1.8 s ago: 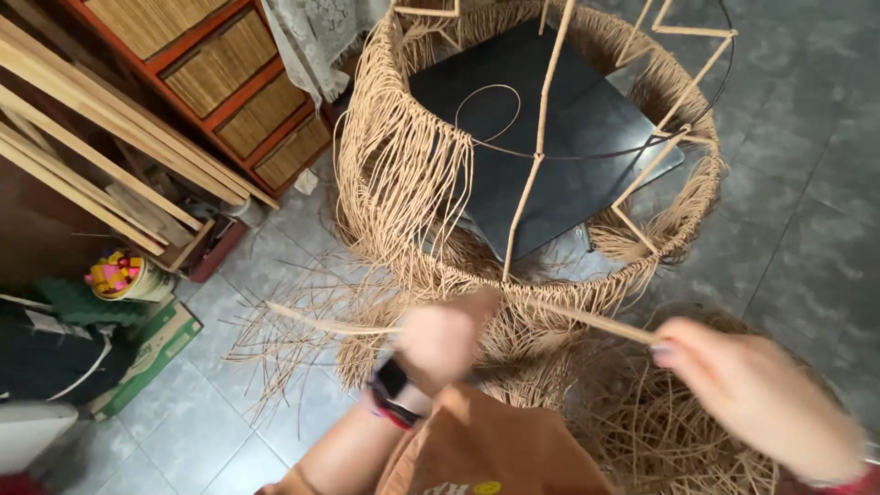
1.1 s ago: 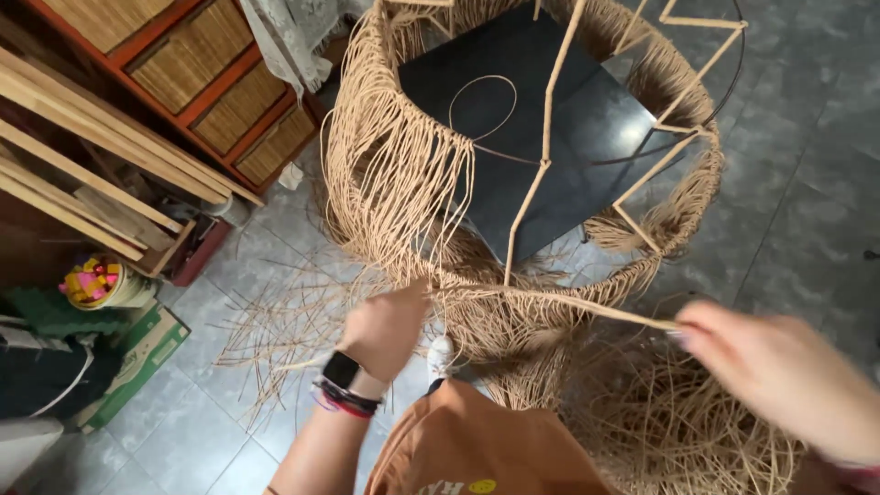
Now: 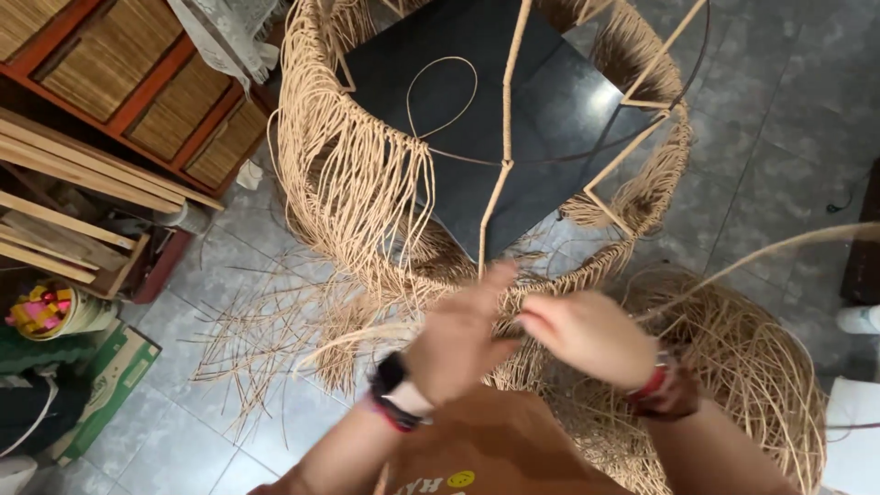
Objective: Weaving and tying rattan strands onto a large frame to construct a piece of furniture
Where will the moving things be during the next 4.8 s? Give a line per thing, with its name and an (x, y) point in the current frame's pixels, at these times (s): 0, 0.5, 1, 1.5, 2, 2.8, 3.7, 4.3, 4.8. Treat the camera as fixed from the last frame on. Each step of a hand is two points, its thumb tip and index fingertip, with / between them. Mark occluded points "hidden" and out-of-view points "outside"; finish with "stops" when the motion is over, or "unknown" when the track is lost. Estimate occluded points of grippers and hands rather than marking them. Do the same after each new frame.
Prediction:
long tan rattan strand: (512, 319) (477, 269) (447, 211) (461, 180) (446, 166) (485, 183) (462, 195) (453, 199) (450, 196)
left hand: (507, 320)/(503, 268) (479, 287)/(485, 236) (388, 206)/(398, 208) (400, 176)/(415, 165) (466, 192)/(458, 167) (481, 168)/(478, 163) (442, 236)/(453, 240) (474, 270)/(478, 286) (459, 228)/(474, 241)
right hand: (533, 318)/(528, 321) (482, 269)/(476, 267) (521, 225)/(518, 227) (498, 179)/(488, 188) (461, 159)/(465, 152) (490, 199)/(492, 194) (468, 195)/(467, 197) (459, 197)/(456, 200) (456, 197)/(454, 197)

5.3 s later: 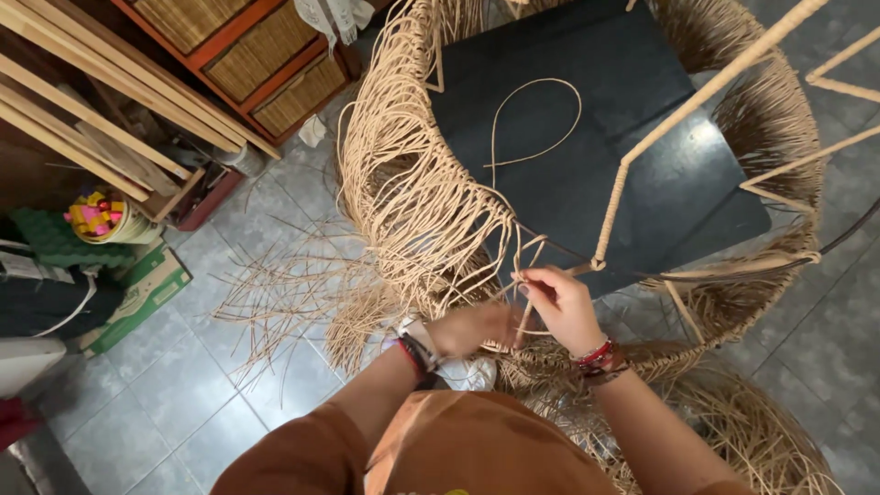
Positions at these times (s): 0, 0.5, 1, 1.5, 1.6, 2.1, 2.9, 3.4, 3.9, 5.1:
long tan rattan strand: (516, 275) (509, 270) (504, 266) (506, 263) (503, 266) (505, 264) (506, 264) (533, 244) (529, 245) (511, 262)
left hand: (516, 334)/(508, 352) (495, 370)/(489, 378) (504, 305)/(522, 309) (507, 321)/(498, 343) (503, 301)/(502, 321) (502, 311)/(499, 313) (501, 272)/(507, 265) (537, 201)/(532, 205) (538, 182)/(529, 185) (501, 291)/(524, 287)
right hand: (519, 284)/(519, 275) (515, 279)/(512, 270) (516, 280)/(513, 270) (516, 277)/(512, 268) (515, 278)/(511, 268) (517, 279)/(515, 270) (510, 285)/(504, 280) (539, 283)/(528, 282) (533, 294)/(525, 299) (532, 243)/(537, 238)

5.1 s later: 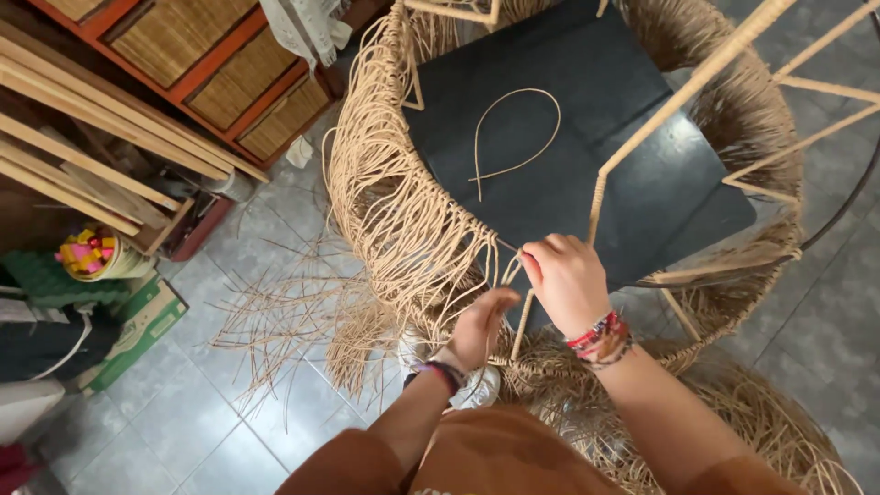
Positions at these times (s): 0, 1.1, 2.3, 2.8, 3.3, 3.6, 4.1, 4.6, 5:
left hand: (494, 304)/(515, 298) outside outside outside outside outside outside outside outside
right hand: (520, 256)/(524, 250) outside outside outside outside outside outside outside outside

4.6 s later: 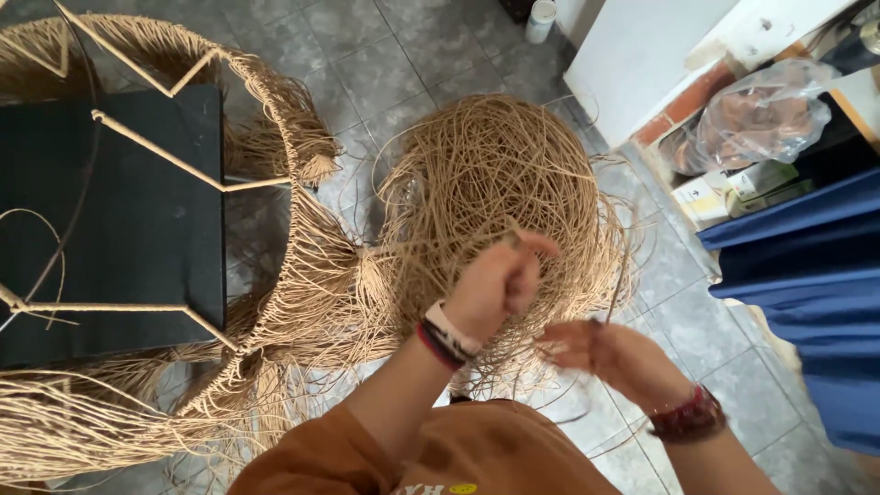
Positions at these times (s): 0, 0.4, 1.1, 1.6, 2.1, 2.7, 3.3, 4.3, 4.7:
long tan rattan strand: (529, 296) (576, 347) (525, 297) (499, 335) (318, 355) (158, 463) (152, 487) outside outside
left hand: (524, 251)/(552, 268) (513, 348)/(527, 351) (513, 302)/(530, 281) (492, 351)/(503, 346) (156, 367)/(186, 358) outside/(173, 481) outside outside outside
right hand: (589, 324)/(557, 334) (588, 257)/(574, 272) (548, 303)/(559, 342) (500, 272)/(479, 290) (414, 325)/(430, 348) (266, 454)/(291, 462) (258, 408)/(285, 415) (154, 415)/(184, 407) (100, 457)/(133, 447)

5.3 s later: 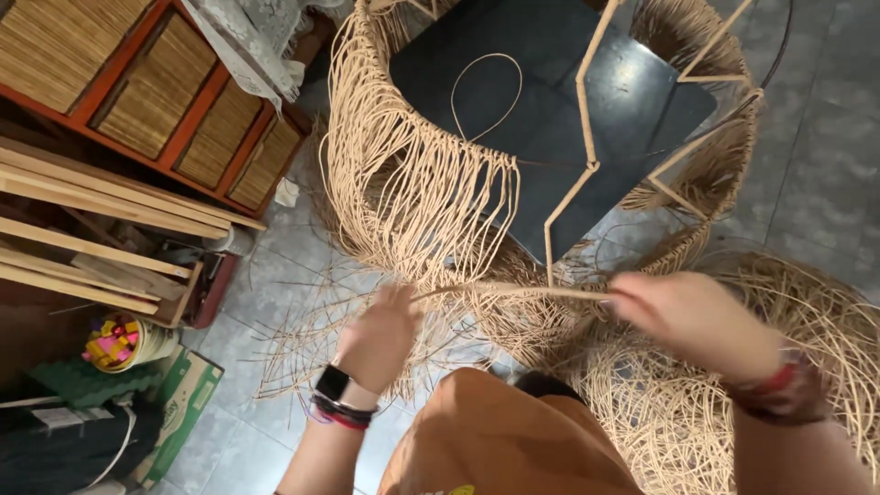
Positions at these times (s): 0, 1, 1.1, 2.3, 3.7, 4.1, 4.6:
long tan rattan strand: (509, 289) (570, 249) (563, 237) (578, 221) (572, 190) (569, 196) (553, 213)
left hand: (427, 315)/(422, 306) (526, 260)/(531, 256) (524, 253)/(528, 250) (541, 222)/(548, 197) (565, 184)/(564, 178) (570, 204)/(563, 197) (548, 253)/(549, 253)
right hand: (607, 305)/(624, 326) (618, 226)/(593, 232) (615, 214)/(596, 219) (617, 198)/(600, 206) (577, 207)/(584, 206) (581, 206)/(572, 208) (559, 210)/(557, 205)

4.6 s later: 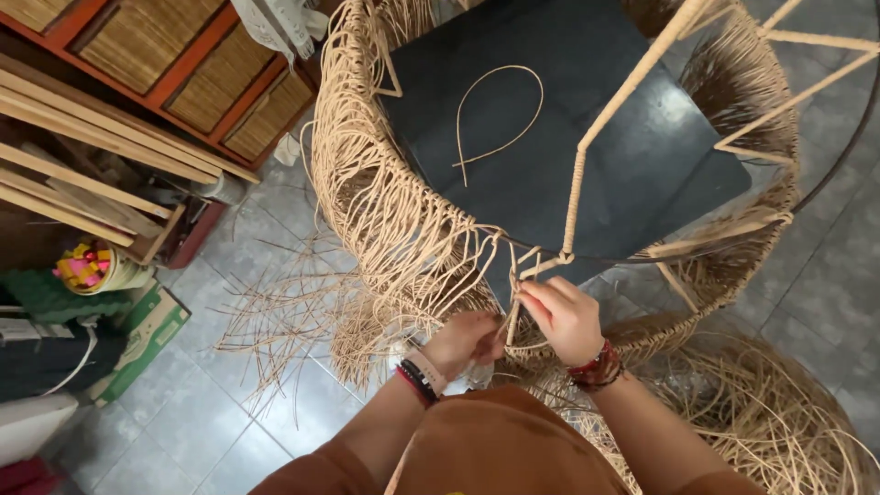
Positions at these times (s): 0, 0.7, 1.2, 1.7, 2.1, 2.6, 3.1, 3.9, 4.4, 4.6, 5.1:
long tan rattan strand: (514, 292) (517, 296) (510, 291) (504, 291) (501, 289) (497, 279) (495, 275) (492, 263) (491, 271) (486, 275) (485, 276)
left hand: (500, 330)/(500, 331) (527, 340)/(527, 347) (513, 351)/(511, 368) (502, 350)/(522, 343) (496, 369)/(499, 380) (500, 337)/(511, 336) (485, 363)/(474, 376) (482, 323)/(502, 319) (489, 328)/(494, 323) (488, 325)/(494, 318) (479, 304)/(487, 288)
right hand: (518, 294)/(517, 288) (524, 289)/(524, 286) (515, 290)/(510, 287) (510, 288)/(505, 283) (505, 288)/(499, 281) (505, 287)/(501, 280) (505, 286)/(499, 280) (499, 285)/(496, 279) (499, 285)/(494, 279) (500, 287)/(495, 280) (497, 293)/(491, 290)

